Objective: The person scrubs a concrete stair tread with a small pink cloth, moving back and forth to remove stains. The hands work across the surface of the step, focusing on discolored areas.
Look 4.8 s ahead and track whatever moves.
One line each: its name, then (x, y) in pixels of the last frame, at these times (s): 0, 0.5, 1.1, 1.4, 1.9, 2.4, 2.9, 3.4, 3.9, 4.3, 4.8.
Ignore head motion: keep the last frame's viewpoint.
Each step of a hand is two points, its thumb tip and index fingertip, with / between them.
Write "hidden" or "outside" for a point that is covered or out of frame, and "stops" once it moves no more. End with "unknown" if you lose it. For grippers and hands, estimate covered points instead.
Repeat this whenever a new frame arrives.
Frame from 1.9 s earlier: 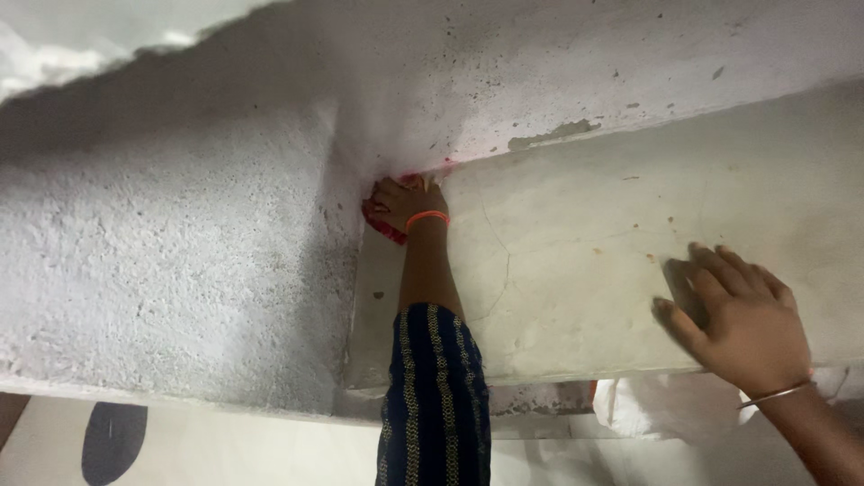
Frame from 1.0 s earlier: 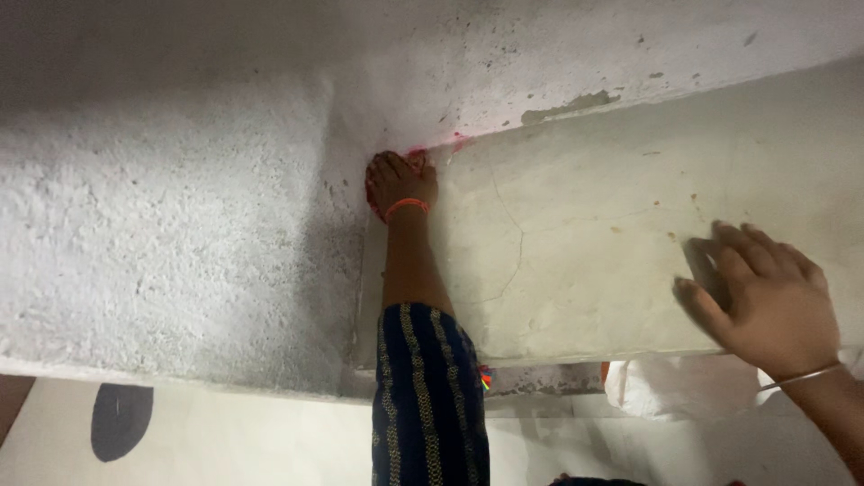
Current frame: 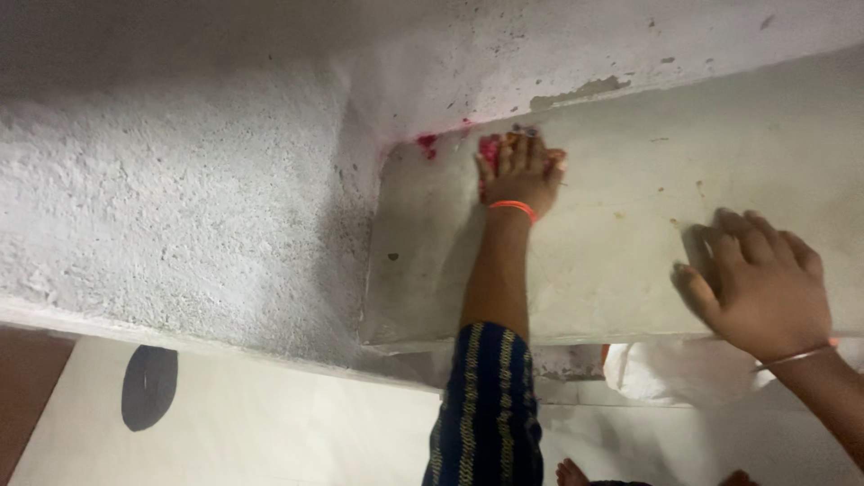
small pink patterned cloth: (517, 153) (656, 191) (805, 235) (802, 281) (858, 248) (830, 246) outside (847, 313) outside outside outside
left hand: (560, 162)/(535, 131) (711, 225)/(708, 176) (778, 267)/(785, 233) (752, 243)/(747, 227) (760, 237)/(726, 207) (768, 246)/(714, 199) (761, 257)/(700, 203) (762, 248)/(713, 197) (785, 237)/(752, 201) outside outside/(853, 200)
right hand: (684, 269)/(710, 228) (716, 276)/(749, 220) (789, 304)/(774, 239) (823, 326)/(802, 300) outside (772, 307)/(761, 235) outside (813, 323)/(797, 300) outside outside outside

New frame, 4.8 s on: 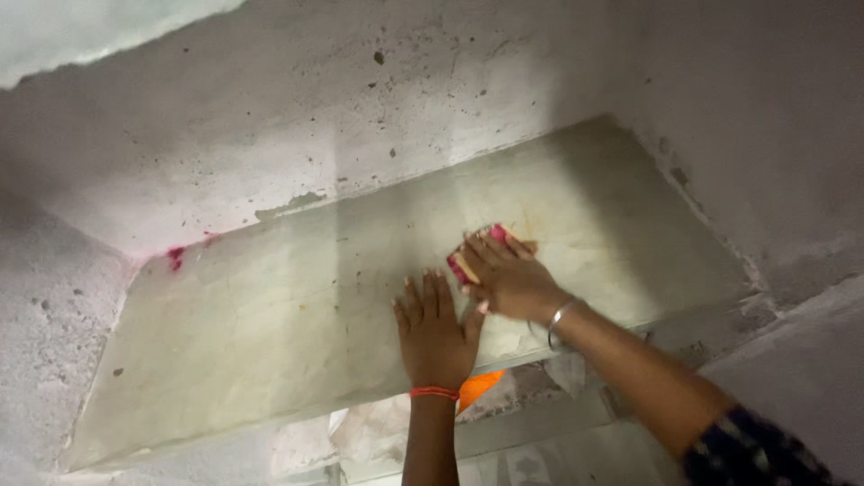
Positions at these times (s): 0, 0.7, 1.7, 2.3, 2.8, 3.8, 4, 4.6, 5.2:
small pink patterned cloth: (489, 254) (588, 149) (675, 240) (534, 337) (635, 318) (467, 359) (543, 329) (518, 333) (491, 336)
left hand: (479, 306)/(434, 273) (487, 308)/(437, 274) (508, 380)/(488, 291) (496, 369)/(463, 293) (428, 390)/(357, 353) (424, 396)/(360, 360) (421, 394)/(359, 361) (426, 394)/(359, 363) (425, 388)/(361, 355)
right hand: (468, 289)/(465, 245) (554, 170)/(570, 156) (632, 268)/(649, 237) (498, 385)/(521, 323) (629, 337)/(615, 314) (458, 380)/(442, 357) (530, 351)/(526, 325) (604, 327)/(606, 316) (466, 357)/(465, 335)

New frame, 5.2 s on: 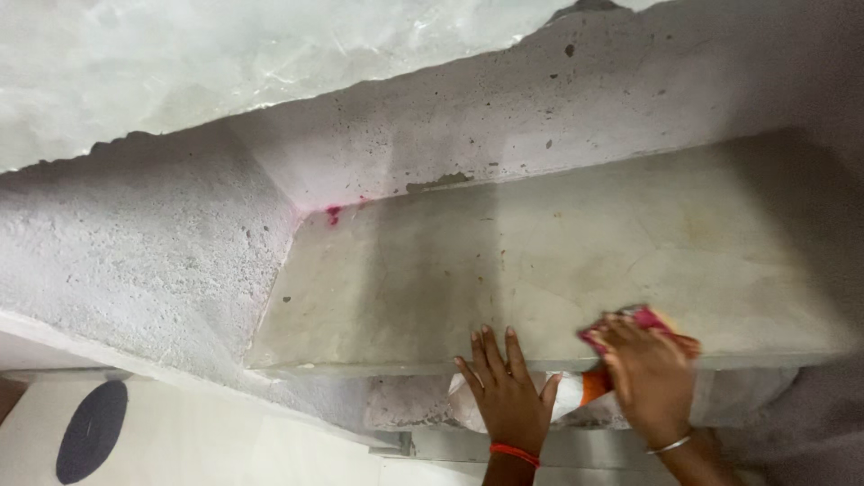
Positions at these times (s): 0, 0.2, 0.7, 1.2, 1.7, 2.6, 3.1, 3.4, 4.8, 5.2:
small pink patterned cloth: (637, 335) (606, 341) (798, 310) (605, 299) (685, 337) (608, 357) (781, 324) (762, 292) (592, 290) (375, 329)
left hand: (560, 371)/(504, 328) (550, 370)/(506, 325) (546, 374)/(510, 329) (546, 377)/(508, 333) (544, 385)/(503, 336) (547, 395)/(498, 331) (550, 397)/(506, 330) (568, 412)/(514, 338) (292, 333)/(286, 311) (289, 331)/(285, 314)
right hand: (608, 350)/(605, 329) (583, 366)/(579, 329) (784, 307)/(776, 285) (567, 331)/(583, 285) (656, 359)/(661, 327) (587, 377)/(589, 349) (764, 331)/(756, 318) (694, 308)/(736, 297) (551, 304)/(599, 293) (349, 373)/(362, 331)

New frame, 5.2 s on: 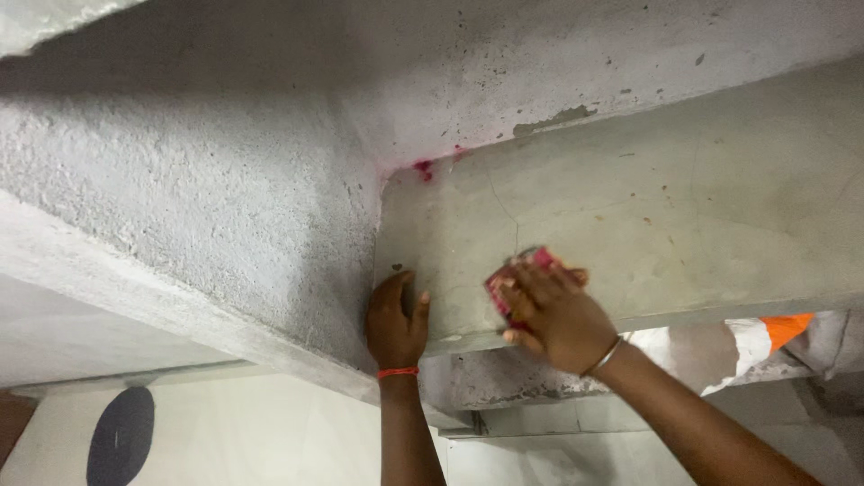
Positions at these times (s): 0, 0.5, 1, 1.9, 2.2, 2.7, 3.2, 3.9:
small pink patterned cloth: (529, 281) (793, 235) (726, 202) (683, 177) (599, 152) (432, 213) (409, 289) (569, 283)
left hand: (427, 290)/(410, 274) (426, 290)/(410, 276) (426, 289)/(408, 275) (436, 293)/(411, 272) (442, 296)/(412, 270) (439, 291)/(386, 251) (416, 305)/(360, 261) (551, 260)/(522, 231)
right hand: (508, 332)/(506, 286) (727, 262)/(740, 216) (653, 233)/(685, 222) (691, 223)/(648, 207) (576, 208)/(562, 172) (418, 248)/(409, 214) (414, 330)/(394, 329) (555, 322)/(538, 287)

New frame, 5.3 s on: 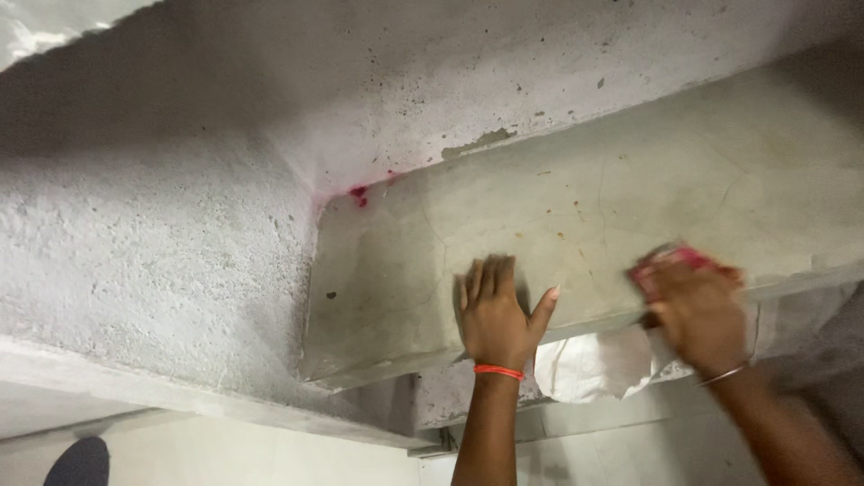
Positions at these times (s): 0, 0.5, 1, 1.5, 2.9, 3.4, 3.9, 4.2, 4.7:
small pink patterned cloth: (679, 273) (813, 204) (493, 235) (706, 172) (752, 243) outside outside (724, 250) (716, 199)
left hand: (558, 291)/(505, 258) (559, 285)/(501, 252) (549, 288)/(476, 239) (539, 281)/(491, 249) (569, 323)/(520, 258) (659, 265)/(603, 225) (660, 268)/(596, 226) (656, 266)/(594, 218) (655, 263)/(589, 215)
right hand: (654, 295)/(662, 267) (716, 230)/(751, 229) (480, 292)/(459, 247) (729, 232)/(672, 193) (731, 266)/(730, 236) outside/(857, 195) outside (678, 289)/(695, 252) (687, 237)/(676, 197)

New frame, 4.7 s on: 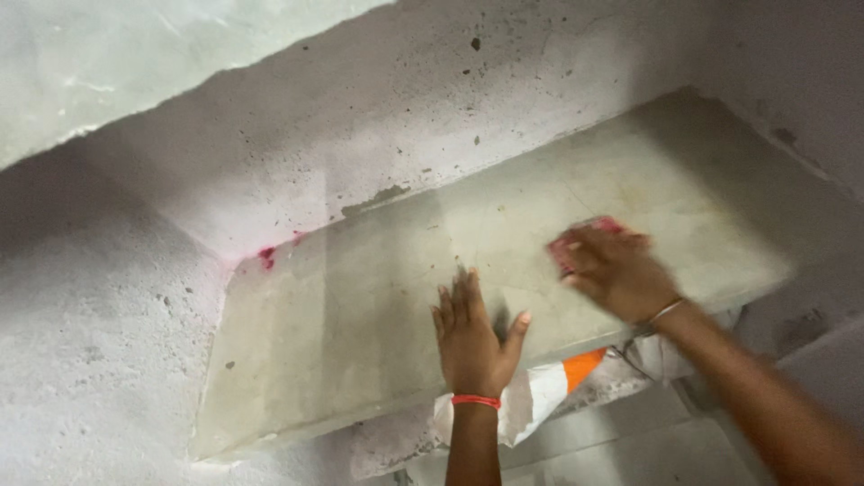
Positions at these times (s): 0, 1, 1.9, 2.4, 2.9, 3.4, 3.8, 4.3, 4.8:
small pink patterned cloth: (591, 244) (515, 187) (727, 217) (560, 312) (742, 252) (850, 232) (826, 250) (814, 265) (678, 313)
left hand: (528, 314)/(469, 270) (534, 311)/(460, 267) (519, 309)/(457, 271) (557, 354)/(500, 278) (534, 361)/(505, 287) stops
right hand: (567, 282)/(560, 242) (498, 218)/(482, 188) (685, 248)/(706, 229) (540, 347)/(536, 316) (730, 275)/(716, 253) (829, 247)/outside (843, 254)/(858, 232) (859, 262)/(852, 251) (631, 315)/(700, 299)

